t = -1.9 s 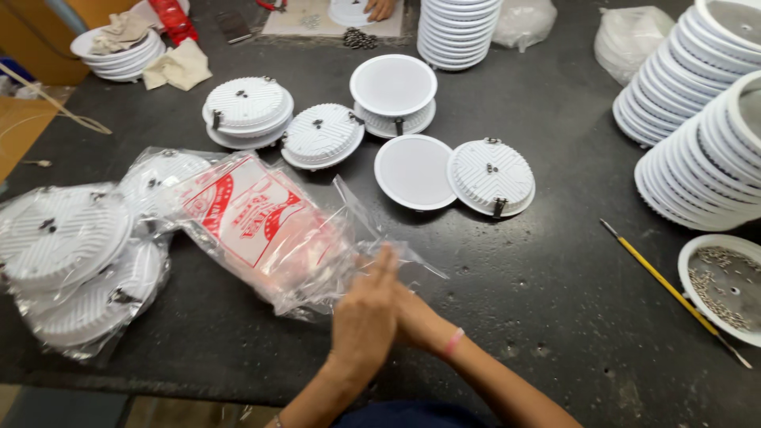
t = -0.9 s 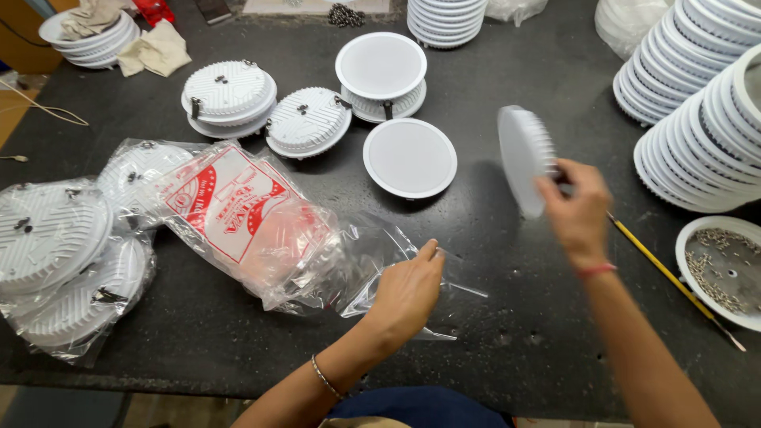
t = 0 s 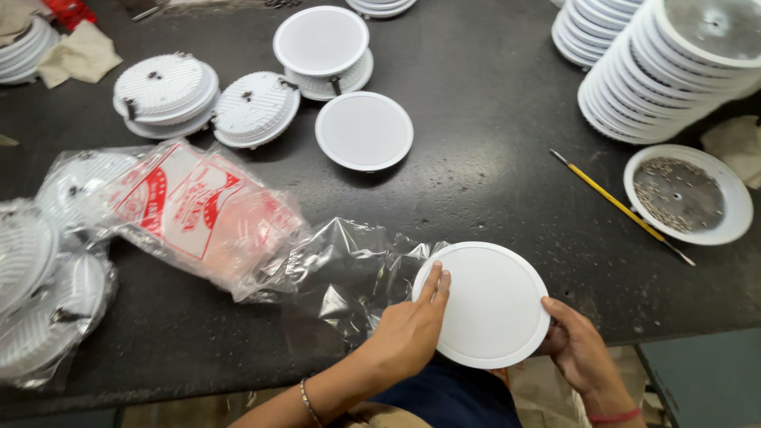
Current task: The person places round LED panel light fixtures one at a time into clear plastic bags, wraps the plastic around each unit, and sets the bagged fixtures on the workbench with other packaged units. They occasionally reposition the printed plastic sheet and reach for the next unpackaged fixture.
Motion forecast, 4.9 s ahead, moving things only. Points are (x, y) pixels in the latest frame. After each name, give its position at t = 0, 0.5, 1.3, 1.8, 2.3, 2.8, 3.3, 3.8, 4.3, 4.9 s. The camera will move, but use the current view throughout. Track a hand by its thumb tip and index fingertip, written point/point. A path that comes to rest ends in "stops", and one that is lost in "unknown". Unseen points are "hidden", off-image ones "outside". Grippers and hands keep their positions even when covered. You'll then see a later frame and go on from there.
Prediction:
round white LED panel light: (482, 304) (432, 317) (434, 258) (416, 256) (390, 293) (387, 280) (392, 312) (370, 329) (362, 337) (363, 338)
clear plastic bag: (351, 276) (334, 263) (399, 247) (411, 259) (412, 299) (406, 276) (403, 289) (375, 308) (365, 317) (372, 327)
left hand: (422, 328)/(441, 272) (406, 306)/(410, 251) (448, 340)/(483, 280) (455, 366)/(496, 303) (439, 243)/(438, 201) (406, 227)/(396, 218) (327, 266)/(349, 264) (347, 247)/(359, 254) (338, 258)/(335, 251) (419, 355)/(392, 280)
right hand: (550, 302)/(528, 302) (500, 289)/(480, 292) (502, 282)/(485, 277) (475, 284)/(460, 276) (454, 287)/(439, 291) (506, 254)/(491, 251) (434, 245)/(410, 252) (399, 263)/(381, 265) (386, 267)/(376, 278) (384, 257)/(382, 279)

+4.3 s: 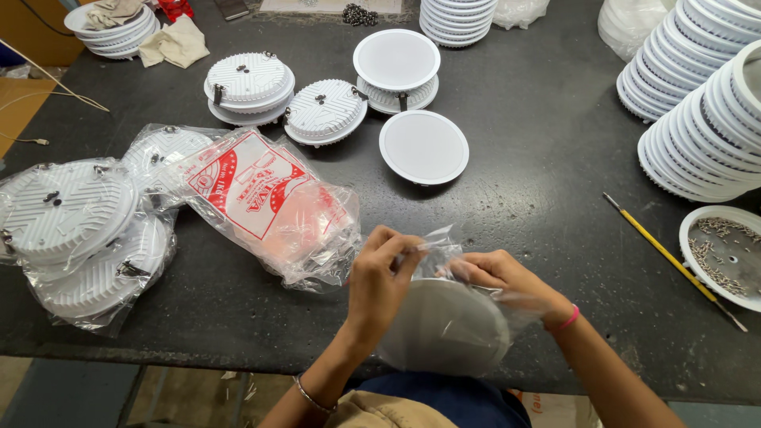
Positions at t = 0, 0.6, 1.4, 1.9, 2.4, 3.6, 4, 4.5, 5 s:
round white LED panel light: (442, 327) (440, 327) (441, 332) (437, 329) (423, 320) (30, 197) (42, 198) stops
clear plastic bag: (446, 309) (448, 319) (444, 320) (441, 320) (429, 309) (27, 199) (38, 199) (45, 199) (45, 199)
clear plastic bag: hidden hidden hidden hidden hidden hidden hidden (307, 226) (376, 238)
red-printed plastic packet of bags: (268, 202) (268, 202) (268, 202) (268, 202) (268, 202) (268, 202) (254, 201) (270, 208) (253, 179)
left hand: (421, 252)/(419, 245) (503, 350)/(477, 278) (465, 289)/(458, 257) (433, 274)/(439, 272) (391, 310)/(377, 246) outside outside (154, 218)/(122, 181) (266, 221)/(262, 182)
right hand: (458, 270)/(443, 280) (454, 261)/(446, 283) (458, 261)/(437, 273) (449, 259)/(434, 275) (441, 277)/(437, 278) (290, 243)/(288, 236) (269, 228)/(277, 212) (333, 207)/(330, 204) (437, 209)/(430, 211)

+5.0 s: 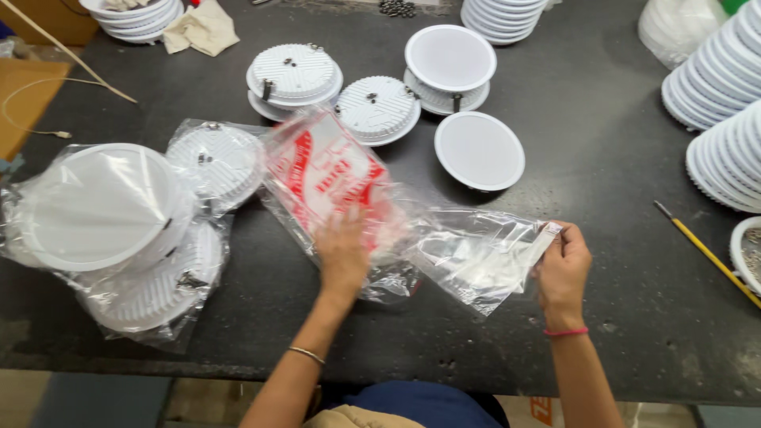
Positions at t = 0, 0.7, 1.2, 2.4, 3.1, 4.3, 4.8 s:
clear plastic bag: (478, 256) (572, 318) (603, 336) (586, 319) (582, 275) (514, 244) (510, 273)
left hand: (363, 238)/(363, 197) (572, 264)/(570, 257) (595, 297)/(563, 238) (526, 249)/(521, 271) (510, 253)/(548, 214) (562, 314)/(574, 280) (549, 325)/(560, 305)
right hand: (551, 229)/(541, 231) (581, 267)/(589, 251) (593, 250)/(591, 240) (663, 231)/(637, 245) (659, 228)/(658, 225) (507, 301)/(491, 274) (513, 181)/(517, 160)

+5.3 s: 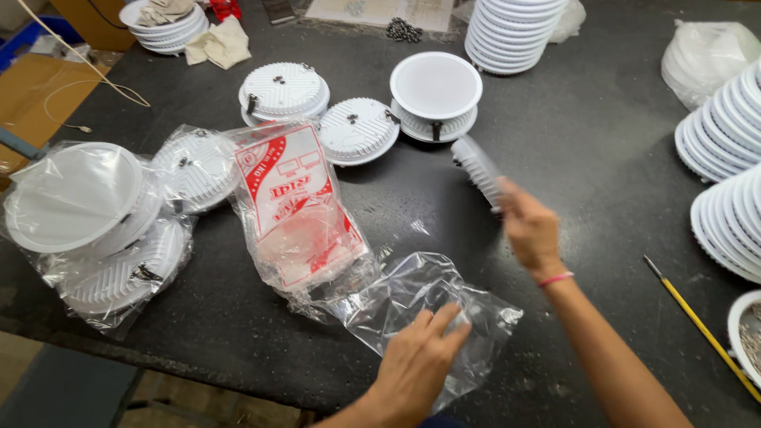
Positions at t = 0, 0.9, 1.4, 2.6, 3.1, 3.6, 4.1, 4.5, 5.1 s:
round white LED panel light: (480, 172) (541, 389) (440, 342) (479, 318) (443, 293) (458, 301) (460, 305) (472, 411) outside
clear plastic bag: (428, 315) (419, 311) (370, 306) (462, 287) (444, 288) (458, 313) (464, 308) (476, 379) (448, 404)
left hand: (441, 351)/(462, 325) (488, 370)/(505, 319) (422, 374)/(439, 318) (471, 378)/(525, 345) (459, 361)/(512, 318) (419, 393)/(450, 318) (466, 358)/(478, 351) (425, 310)/(447, 332) (436, 350)/(436, 342)
right hand: (501, 199)/(503, 181) (620, 398)/(598, 385) (497, 348)/(477, 339) (531, 350)/(518, 330) (494, 312)/(479, 301) (502, 326)/(492, 308) (507, 343)/(495, 321) (564, 335)/(540, 328) (470, 371)/(460, 357)

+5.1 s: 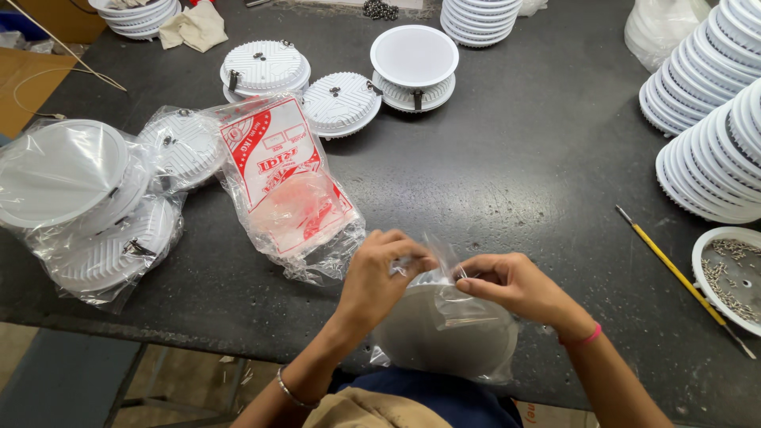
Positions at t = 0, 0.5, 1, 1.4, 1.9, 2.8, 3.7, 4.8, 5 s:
round white LED panel light: (442, 329) (447, 335) (442, 335) (442, 336) (440, 329) (150, 183) (44, 162) (51, 162) (51, 162)
clear plastic bag: (444, 315) (448, 321) (443, 323) (444, 326) (445, 321) (156, 182) (44, 162) (51, 162) (51, 162)
red-printed plastic packet of bags: (288, 184) (288, 184) (288, 184) (288, 184) (288, 184) (288, 184) (288, 184) (242, 187) (274, 190)
left hand: (430, 265)/(429, 258) (444, 249)/(442, 248) (452, 272)/(444, 246) (437, 279)/(443, 272) (389, 303)/(420, 287) outside outside (258, 203)/(249, 197) (261, 201)/(255, 200)
right hand: (461, 287)/(451, 280) (462, 266)/(456, 280) (458, 269)/(453, 285) (458, 269)/(450, 281) (449, 283)/(448, 278) (50, 229)/outside outside (284, 194)/(298, 191) (338, 201)/(345, 198)

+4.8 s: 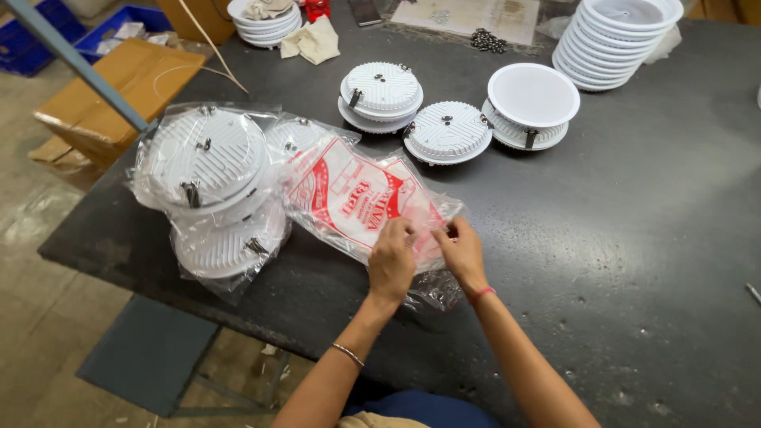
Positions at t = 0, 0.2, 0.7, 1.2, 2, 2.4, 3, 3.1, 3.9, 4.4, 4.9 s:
red-printed plastic packet of bags: (363, 204) (395, 213) (422, 233) (407, 224) (407, 211) (415, 216) (417, 216) (417, 216) (417, 216) (417, 216) (405, 216)
clear plastic bag: hidden (455, 252) (538, 294) (517, 285) (544, 286) (559, 285) (562, 284) (563, 288) (500, 344) (407, 346) (407, 346)
clear plastic bag: hidden hidden hidden hidden hidden hidden hidden hidden (587, 290) (627, 298) (484, 254)
left hand: (415, 234)/(409, 227) (417, 232)/(412, 230) (529, 290)/(528, 267) (480, 273)/(487, 242) (491, 264)/(492, 258) (535, 271)/(525, 258) (560, 288)/(552, 282) (563, 291)/(547, 286) (473, 257)/(477, 269) (484, 299)/(448, 240) (467, 266)/(471, 256)
right hand: (429, 225)/(440, 223) (487, 242)/(492, 240) (581, 257)/(581, 257) (571, 258)/(560, 262) (587, 291)/(582, 293) (570, 304)/(600, 289) (558, 311)/(594, 289) (557, 315)/(595, 288) (608, 312)/(609, 309) (702, 300)/(685, 291) (481, 285)/(470, 273)

